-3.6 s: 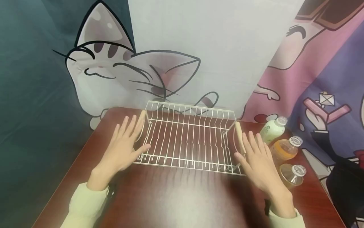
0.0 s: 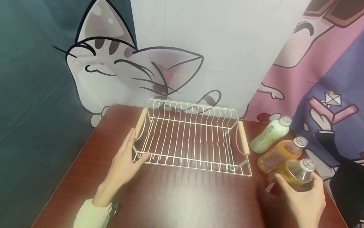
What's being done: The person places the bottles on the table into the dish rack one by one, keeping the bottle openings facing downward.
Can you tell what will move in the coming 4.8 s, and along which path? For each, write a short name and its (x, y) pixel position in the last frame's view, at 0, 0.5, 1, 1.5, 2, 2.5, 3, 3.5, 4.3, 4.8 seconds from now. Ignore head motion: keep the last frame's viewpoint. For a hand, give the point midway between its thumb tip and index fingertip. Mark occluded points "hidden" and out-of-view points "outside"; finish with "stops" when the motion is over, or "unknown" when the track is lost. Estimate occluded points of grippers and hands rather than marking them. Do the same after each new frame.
bottle with red and yellow label: (289, 175) (287, 164) (272, 157) (251, 159) (234, 164) (217, 166) (214, 168) (212, 167) (213, 155) (211, 154)
left hand: (140, 140) (141, 140) (154, 142) (171, 146) (181, 152) (198, 160) (202, 167) (200, 165) (192, 155) (193, 158)
right hand: (293, 173) (289, 158) (270, 153) (247, 156) (229, 162) (211, 167) (206, 168) (206, 170) (240, 147) (239, 144)

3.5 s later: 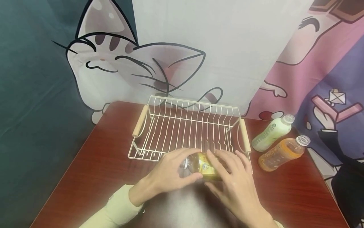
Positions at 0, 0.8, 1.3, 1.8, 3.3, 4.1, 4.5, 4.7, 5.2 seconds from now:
bottle with red and yellow label: (214, 167) (214, 155) (213, 154) (215, 148) (205, 106) (182, 95) (169, 101) (167, 103) (163, 108)
left hand: (201, 164) (193, 153) (194, 156) (200, 160) (147, 132) (147, 136) (148, 137) stops
right hand: (206, 168) (242, 146) (240, 143) (235, 131) (216, 79) (186, 69) (173, 78) (171, 81) (168, 85)

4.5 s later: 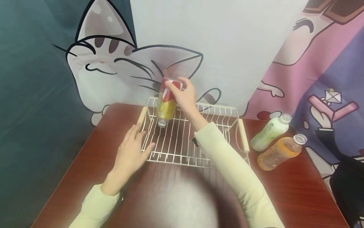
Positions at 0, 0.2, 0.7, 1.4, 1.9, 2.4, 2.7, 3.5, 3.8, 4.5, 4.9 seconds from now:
bottle with red and yellow label: (168, 102) (165, 104) (162, 108) (161, 111) stops
right hand: (172, 79) (170, 82) (166, 86) (163, 91) (162, 93) (162, 95) (163, 95) (174, 90) (184, 95) (213, 119) (237, 135)

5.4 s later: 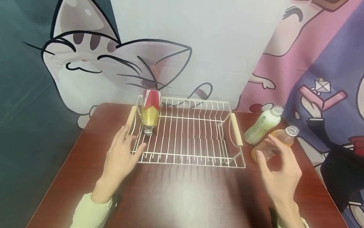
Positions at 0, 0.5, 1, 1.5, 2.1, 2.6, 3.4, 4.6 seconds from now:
left hand: (138, 143) (138, 143) (137, 143) (137, 143) (137, 143) (137, 142) (137, 139) (152, 141)
right hand: (265, 143) (284, 150) (298, 147) (283, 144) (278, 148) (276, 149) (279, 149) (277, 143)

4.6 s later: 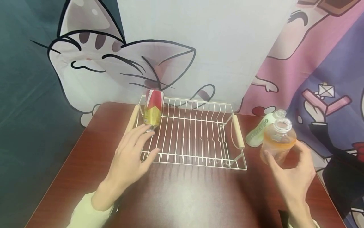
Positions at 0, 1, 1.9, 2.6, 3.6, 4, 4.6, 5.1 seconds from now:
clear bottle with orange label: (278, 142) (232, 153) (214, 164) (215, 158) (216, 152) (218, 147) (219, 139) (223, 112)
left hand: (154, 141) (183, 153) (197, 166) (193, 161) (189, 160) (194, 164) (184, 157) (143, 131)
right hand: (279, 146) (238, 153) (217, 164) (231, 158) (240, 141) (242, 128) (234, 114) (237, 85)

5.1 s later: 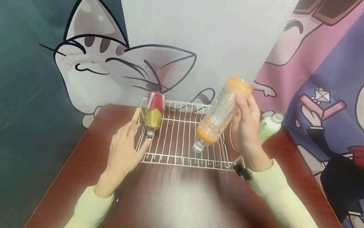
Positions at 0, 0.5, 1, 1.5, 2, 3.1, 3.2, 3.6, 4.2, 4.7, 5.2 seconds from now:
clear bottle with orange label: (222, 113) (221, 102) (214, 100) (207, 96) (193, 95) (175, 108) (174, 109) stops
right hand: (236, 88) (229, 78) (222, 76) (213, 72) (198, 71) (179, 88) (179, 88) (176, 89) (176, 88) (178, 89) (178, 91)

